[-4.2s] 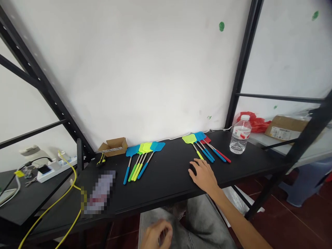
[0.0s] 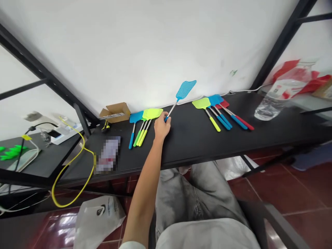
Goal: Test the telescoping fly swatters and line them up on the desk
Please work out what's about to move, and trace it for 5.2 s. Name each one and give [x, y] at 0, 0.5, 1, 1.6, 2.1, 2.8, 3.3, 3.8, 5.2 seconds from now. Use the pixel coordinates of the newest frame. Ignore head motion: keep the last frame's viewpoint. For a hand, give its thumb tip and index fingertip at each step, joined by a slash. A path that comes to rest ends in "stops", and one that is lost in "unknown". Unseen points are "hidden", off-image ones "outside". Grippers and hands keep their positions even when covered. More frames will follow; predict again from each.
blue telescoping fly swatter: [174, 107] [178, 107] [170, 106] [181, 119] [184, 121] [173, 138] [179, 143] [182, 143] [205, 130]
left hand: [171, 119]/[171, 116] [172, 119]/[172, 116] [169, 118]/[169, 116] [179, 124]/[178, 131] [180, 128]/[179, 136] [180, 120]/[178, 133] [184, 131]/[183, 144] [187, 135]/[184, 146] unknown

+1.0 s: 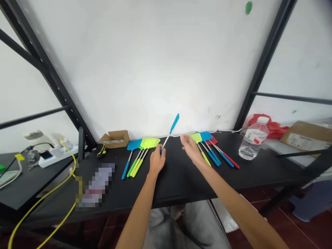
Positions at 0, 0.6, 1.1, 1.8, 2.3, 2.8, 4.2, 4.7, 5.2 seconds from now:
blue telescoping fly swatter: [167, 139] [176, 152] [178, 154] [167, 170] [172, 176] [175, 176] [196, 165] [202, 164] [204, 157]
left hand: [165, 150]/[166, 148] [173, 157]/[172, 163] [175, 161]/[173, 168] [175, 153]/[172, 166] [178, 165]/[176, 178] [181, 169]/[177, 180] unknown
right hand: [181, 138]/[178, 138] [178, 140]/[177, 144] [186, 137]/[184, 142] [175, 143]/[173, 148] [183, 139]/[181, 143] [182, 140]/[181, 144] [201, 130]/[199, 134] [215, 111]/[214, 116] [220, 101]/[219, 106]

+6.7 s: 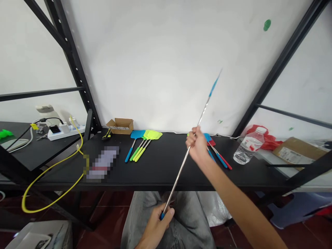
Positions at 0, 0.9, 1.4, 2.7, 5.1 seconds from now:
blue telescoping fly swatter: [188, 152] [169, 163] [165, 164] [173, 197] [203, 148]
left hand: [172, 209]/[169, 219] [161, 201]/[165, 215] [159, 197]/[163, 213] [167, 204]/[168, 230] unknown
right hand: [199, 124]/[194, 133] [170, 165]/[165, 176] [166, 172]/[159, 171] [176, 160]/[172, 155] [202, 161]/[202, 159]

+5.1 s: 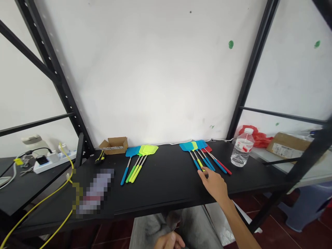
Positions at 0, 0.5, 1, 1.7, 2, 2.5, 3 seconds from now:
neon yellow telescoping fly swatter: [143, 162] [143, 162] [147, 162] [175, 181] [178, 182] [178, 182] [183, 188]
right hand: [200, 171]/[200, 169] [201, 180]/[198, 180] [201, 180]/[198, 181] [182, 164]/[175, 165] [184, 166]/[176, 167] [182, 172]/[177, 173] [191, 157]/[189, 159]

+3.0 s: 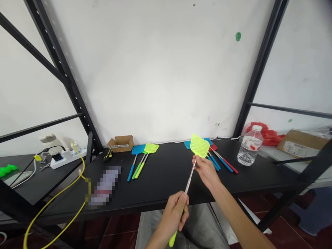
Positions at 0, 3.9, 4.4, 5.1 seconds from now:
neon yellow telescoping fly swatter: [188, 185] [190, 158] [187, 165] [173, 170]
right hand: [195, 156]/[193, 158] [186, 129]/[182, 134] [188, 140]/[185, 151] [173, 182]/[170, 196]

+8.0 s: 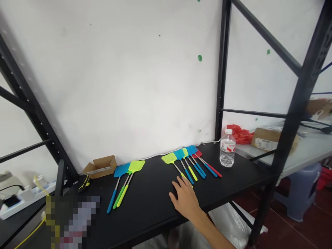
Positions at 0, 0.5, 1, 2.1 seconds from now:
neon yellow telescoping fly swatter: [128, 183] [128, 183] [145, 179] [152, 197]
right hand: [172, 193]/[172, 183] [172, 195]/[171, 190] [172, 193]/[169, 189] [151, 172]/[148, 178]

